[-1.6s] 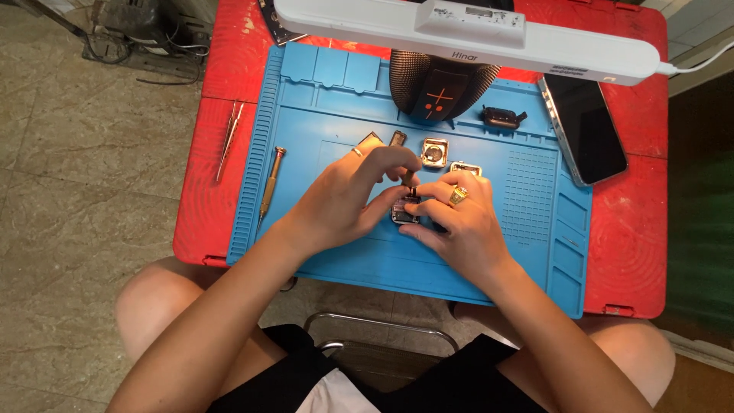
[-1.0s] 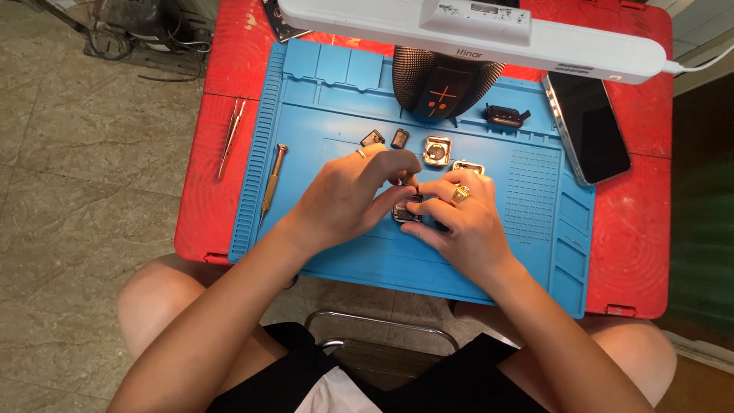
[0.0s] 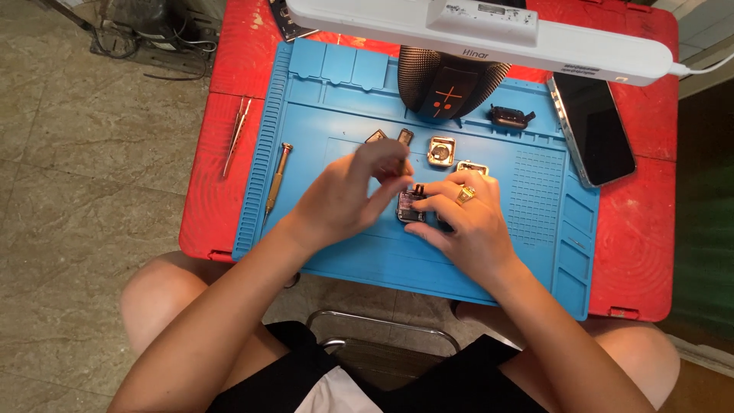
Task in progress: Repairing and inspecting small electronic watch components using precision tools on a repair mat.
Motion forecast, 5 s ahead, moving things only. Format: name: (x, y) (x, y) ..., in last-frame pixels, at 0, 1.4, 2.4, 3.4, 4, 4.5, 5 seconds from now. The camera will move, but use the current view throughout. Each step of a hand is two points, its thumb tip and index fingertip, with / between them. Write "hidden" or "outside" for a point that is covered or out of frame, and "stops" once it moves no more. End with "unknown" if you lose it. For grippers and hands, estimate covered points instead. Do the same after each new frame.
gold precision screwdriver: (403, 168) (344, 131) (404, 166) (405, 172) (408, 185) stops
left hand: (405, 179)/(407, 149) (349, 134)/(348, 91) (402, 168)/(400, 127) (407, 178)/(410, 143) (410, 188)/(416, 168) (410, 188)/(418, 166) (416, 191)/(433, 172)
right hand: (409, 223)/(420, 207) (407, 228)/(427, 189) (419, 201)/(431, 201) (422, 201)/(432, 204) (411, 219)/(419, 206) stops

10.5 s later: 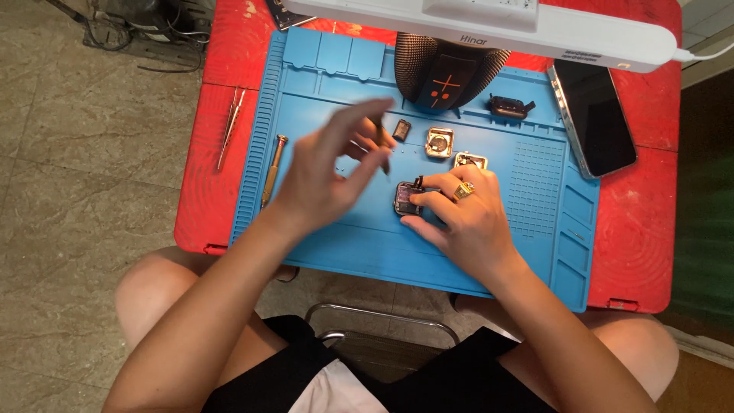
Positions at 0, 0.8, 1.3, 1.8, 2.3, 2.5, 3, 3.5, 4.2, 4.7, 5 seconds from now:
gold precision screwdriver: (381, 140) (335, 119) (396, 152) (399, 155) (401, 157) (403, 158) (401, 157) (412, 179) (415, 178) (427, 180) (429, 180)
left hand: (385, 150)/(388, 100) (338, 118)/(334, 72) (406, 150)/(388, 103) (407, 153)/(391, 106) (408, 157)/(395, 114) (408, 159)/(394, 116) (407, 166)/(392, 122) (419, 180)/(426, 162) (419, 180)/(432, 164) (429, 179)/(455, 167) (433, 184)/(460, 162)
right hand: (408, 214)/(419, 202) (407, 211)/(436, 199) (418, 195)/(421, 190) (420, 192)/(429, 200) (422, 192)/(433, 202) (422, 191)/(434, 203) (416, 200)/(432, 194) (410, 213)/(426, 200) stops

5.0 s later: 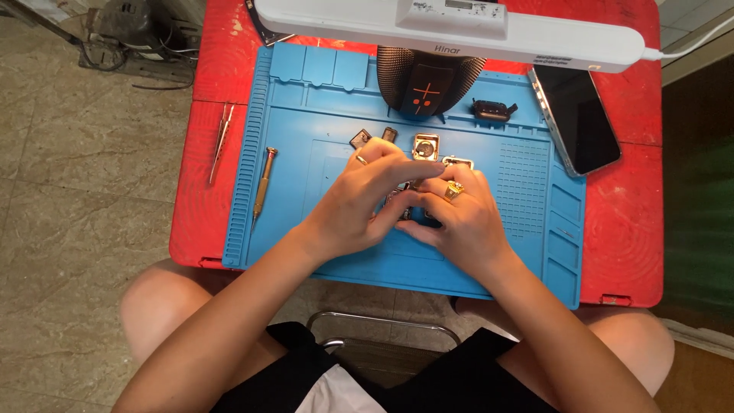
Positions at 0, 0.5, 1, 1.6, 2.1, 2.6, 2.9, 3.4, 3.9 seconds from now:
right hand: (403, 215)/(416, 205) (403, 216)/(412, 204) (402, 213)/(420, 209) (405, 216)/(419, 206) (407, 215)/(422, 208) (406, 217)/(419, 208) (406, 216)/(422, 209) (406, 215)/(421, 207) (549, 150)/(603, 96)

